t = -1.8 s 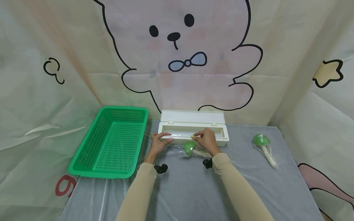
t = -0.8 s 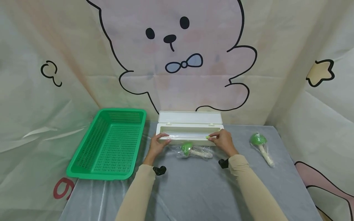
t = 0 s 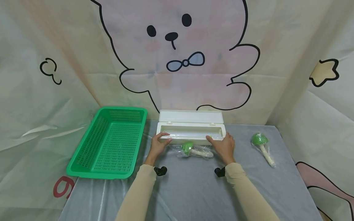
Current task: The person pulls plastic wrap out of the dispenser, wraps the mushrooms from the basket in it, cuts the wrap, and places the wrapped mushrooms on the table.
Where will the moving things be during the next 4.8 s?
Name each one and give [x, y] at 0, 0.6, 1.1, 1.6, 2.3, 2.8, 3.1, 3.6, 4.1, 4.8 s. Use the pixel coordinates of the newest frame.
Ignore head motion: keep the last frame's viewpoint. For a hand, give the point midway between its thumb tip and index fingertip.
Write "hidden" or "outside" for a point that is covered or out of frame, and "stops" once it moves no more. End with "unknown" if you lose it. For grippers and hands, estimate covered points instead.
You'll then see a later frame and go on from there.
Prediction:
left hand: [172, 137] [173, 138] [173, 137] [170, 134] [182, 150] [188, 147] [190, 142] [191, 142] [189, 145] [192, 141]
right hand: [220, 134] [220, 135] [227, 135] [213, 149] [208, 157] [207, 158] [203, 153] [196, 153] [193, 158] [197, 153]

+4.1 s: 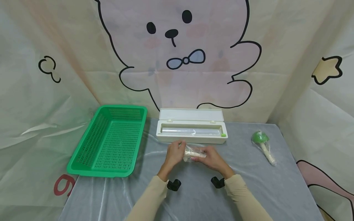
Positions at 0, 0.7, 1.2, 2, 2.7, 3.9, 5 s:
green-capped mushroom in plastic wrap: [191, 152] [191, 151] [191, 151] [191, 150] [189, 149] [201, 144] [247, 141]
left hand: [189, 143] [193, 140] [193, 140] [192, 142] [193, 143] [146, 126] [143, 133]
right hand: [194, 157] [197, 151] [198, 150] [197, 150] [195, 154] [209, 152] [252, 150]

